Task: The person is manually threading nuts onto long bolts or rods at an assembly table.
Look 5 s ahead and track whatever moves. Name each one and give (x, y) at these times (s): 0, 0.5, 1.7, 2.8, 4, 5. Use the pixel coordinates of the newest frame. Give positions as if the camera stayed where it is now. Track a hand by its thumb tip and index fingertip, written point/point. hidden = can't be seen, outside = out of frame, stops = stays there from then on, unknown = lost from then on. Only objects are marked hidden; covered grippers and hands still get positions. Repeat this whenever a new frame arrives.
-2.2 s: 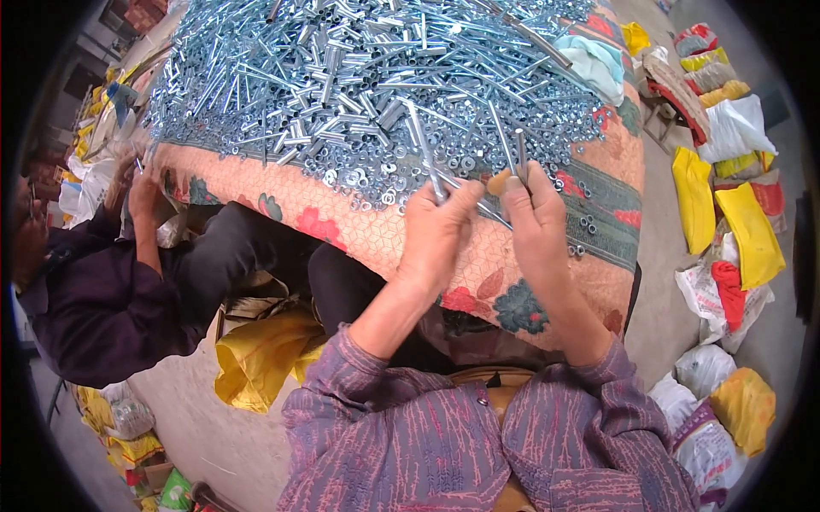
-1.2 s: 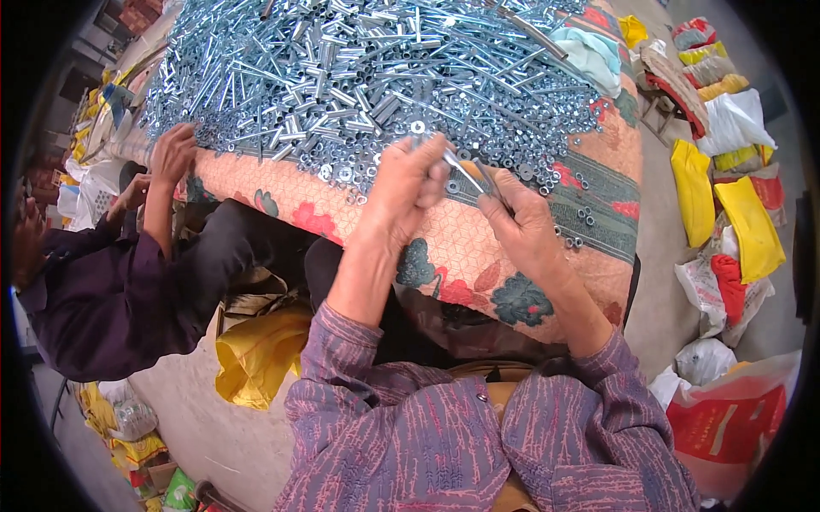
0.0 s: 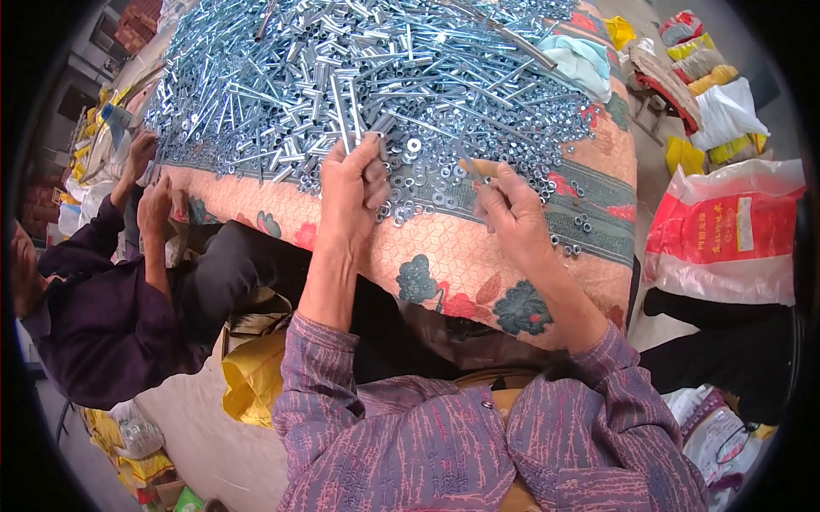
bunch of long silver bolts: (347, 118) (384, 145) (321, 211) (314, 239) (375, 175) (389, 204)
thin metal sleeve rod: (477, 179) (445, 197) (415, 247) (437, 230) (428, 216) hidden
left hand: (372, 137)/(379, 142) (393, 160)/(415, 162) (361, 227)/(363, 213) (334, 246)/(331, 249) (401, 195)/(393, 204) (416, 229)/(430, 219)
right hand: (486, 183)/(470, 169) (477, 216)/(458, 189) (448, 255)/(418, 236) (464, 247)/(439, 221) (446, 239)/(434, 191) (439, 242)/(439, 221)

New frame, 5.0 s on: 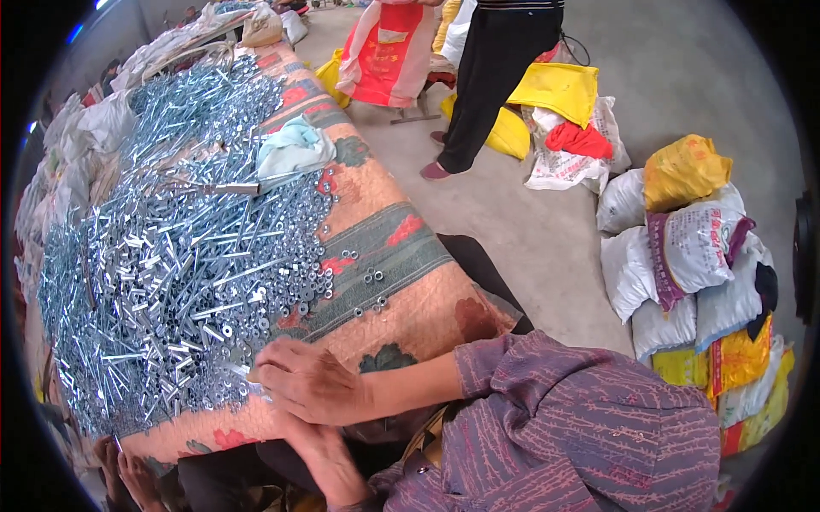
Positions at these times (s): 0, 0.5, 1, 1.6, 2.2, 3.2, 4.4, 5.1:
bunch of long silver bolts: (246, 376) (269, 405) (256, 420) (258, 416) (287, 402) (282, 391) (309, 369) (311, 371)
long silver anchor bolt: hidden hidden (254, 397) (263, 392) (311, 381) (309, 381) (340, 361) (345, 362)
small steel washer: hidden hidden hidden hidden (292, 346) (315, 389) (343, 381) (346, 384)
left hand: (275, 379)/(280, 363) (277, 401)/(279, 386) (277, 413)/(281, 403) (288, 413)/(290, 403) (325, 407)/(324, 400) (321, 395)/(314, 387) (347, 388)/(343, 379) (348, 389)/(347, 382)
right hand: (273, 389)/(261, 377) (297, 326)/(292, 323) (287, 333)/(284, 330) (267, 365)/(261, 357) (292, 340)/(287, 342) (321, 249)/(318, 241) (338, 318)/(332, 310) (340, 311)/(339, 308)

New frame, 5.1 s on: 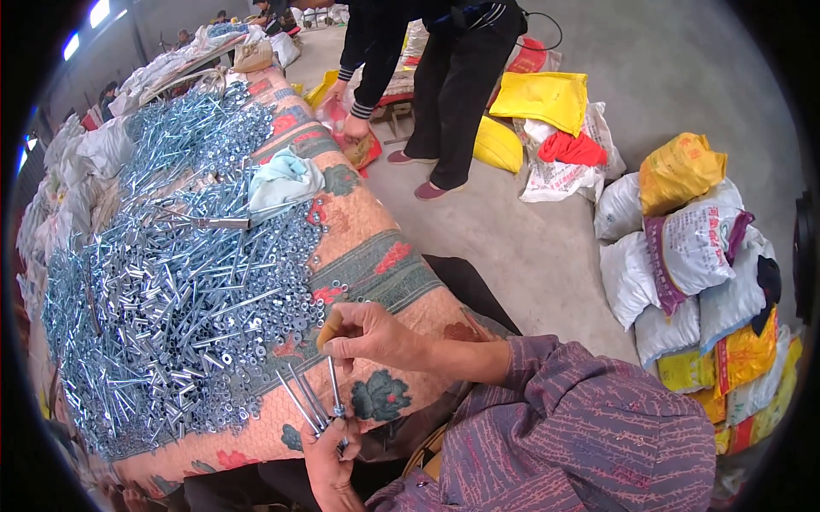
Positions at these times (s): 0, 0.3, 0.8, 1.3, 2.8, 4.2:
bunch of long silver bolts: (305, 401) (302, 402) (304, 402) (299, 411) (297, 413) (296, 421)
right hand: (327, 345)/(327, 341) (326, 352)/(318, 347) (329, 393)/(326, 387) (328, 390)/(325, 386) (328, 403)/(320, 393) (334, 399)/(328, 392)

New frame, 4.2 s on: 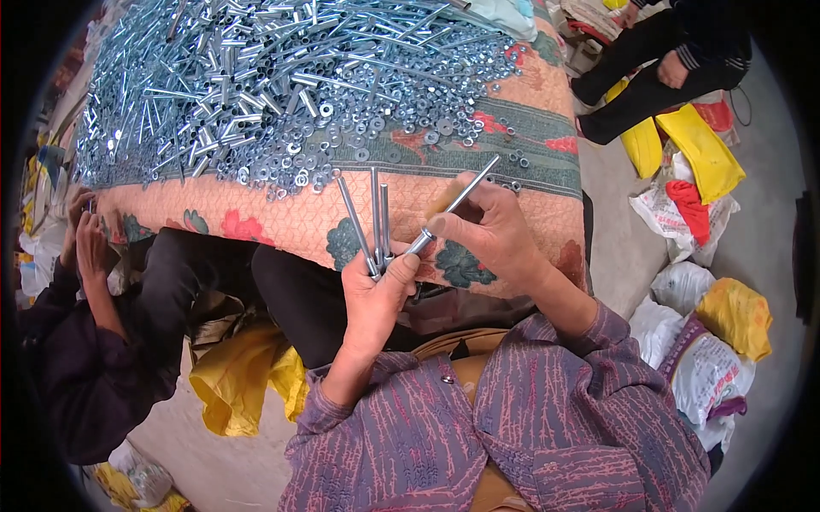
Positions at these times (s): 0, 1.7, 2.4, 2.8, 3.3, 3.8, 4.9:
bunch of long silver bolts: (368, 224) (383, 218) (368, 232) (360, 225) (372, 219) (391, 231) (368, 223)
long silver anchor bolt: (386, 224) (396, 215) (385, 227) (385, 219) (404, 217) (418, 236) (409, 228)
small steel washer: hidden hidden hidden hidden (444, 156) hidden (404, 249)
left hand: (415, 253)/(410, 252) (423, 250)/(424, 250) (395, 258)/(405, 239) (388, 249)/(397, 243) (404, 246)/(407, 246) (411, 257)/(407, 252) (403, 255)/(400, 256)
right hand: (437, 226)/(433, 215) (451, 215)/(433, 208) (463, 210)/(454, 194) (441, 138)/(443, 133) (446, 156)/(440, 150) (431, 188)/(434, 182) (461, 123)/(464, 113)

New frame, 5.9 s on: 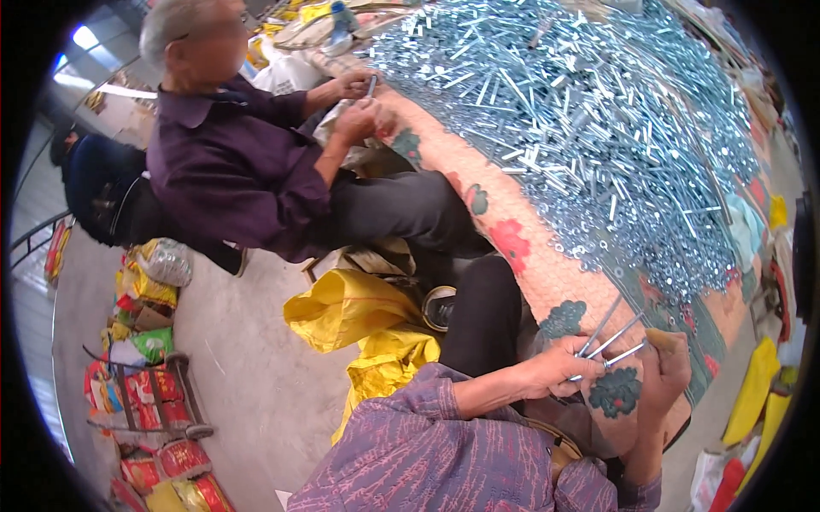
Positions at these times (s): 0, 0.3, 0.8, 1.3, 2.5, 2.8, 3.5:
bunch of long silver bolts: (605, 333) (610, 337) (604, 331) (599, 319) (600, 330) (591, 316) (581, 335)
long silver anchor bolt: (616, 358) (614, 368) (639, 353) (638, 360) (638, 361) (623, 346) (621, 374)
small steel washer: (605, 365) (605, 371) hidden hidden (620, 361) (613, 347) (604, 378)
small hex nut: (644, 343) (611, 368) (627, 356) (622, 359) (627, 361) (617, 347) (608, 377)
left hand: (603, 367)/(597, 367) (603, 372)/(600, 374) (606, 360)/(606, 362) (597, 357)/(596, 359) (598, 361)/(597, 363) (591, 350)/(592, 351) (577, 362)/(580, 357)
right hand: (651, 343)/(653, 334) (610, 374)/(611, 367) (629, 354)/(631, 351) (644, 367)/(645, 352) (663, 352)/(648, 333) (662, 352)/(639, 339) (616, 374)/(611, 363)

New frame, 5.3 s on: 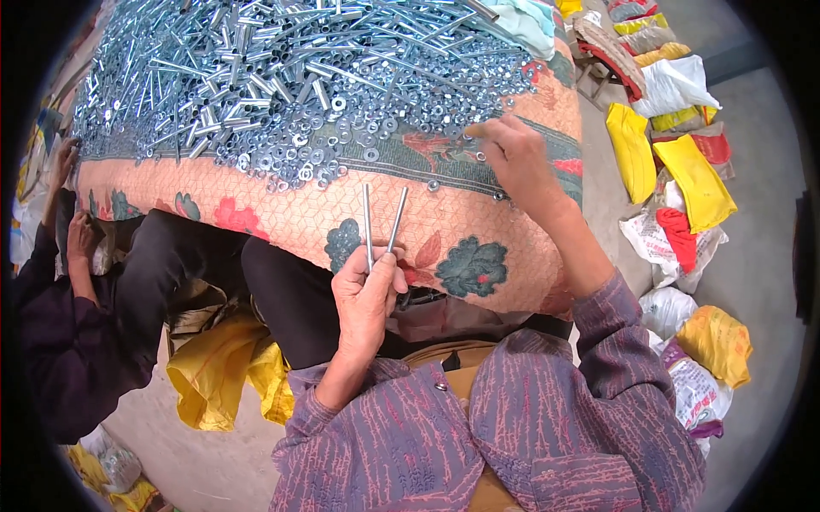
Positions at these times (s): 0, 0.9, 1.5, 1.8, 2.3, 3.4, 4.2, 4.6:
bunch of long silver bolts: hidden (399, 230) (414, 236) (417, 244) (403, 238) (415, 228) (376, 225) (371, 222)
small steel washer: hidden (431, 187) (454, 199) (438, 222) (411, 259) (418, 252) (385, 249) (381, 248)
right hand: (483, 148)/(469, 143) (452, 189)/(453, 183) (459, 186)/(461, 191) (452, 218)/(460, 211) (444, 162)/(438, 144) (452, 178)/(445, 174) (447, 155)/(446, 147) (394, 133)/(392, 126)

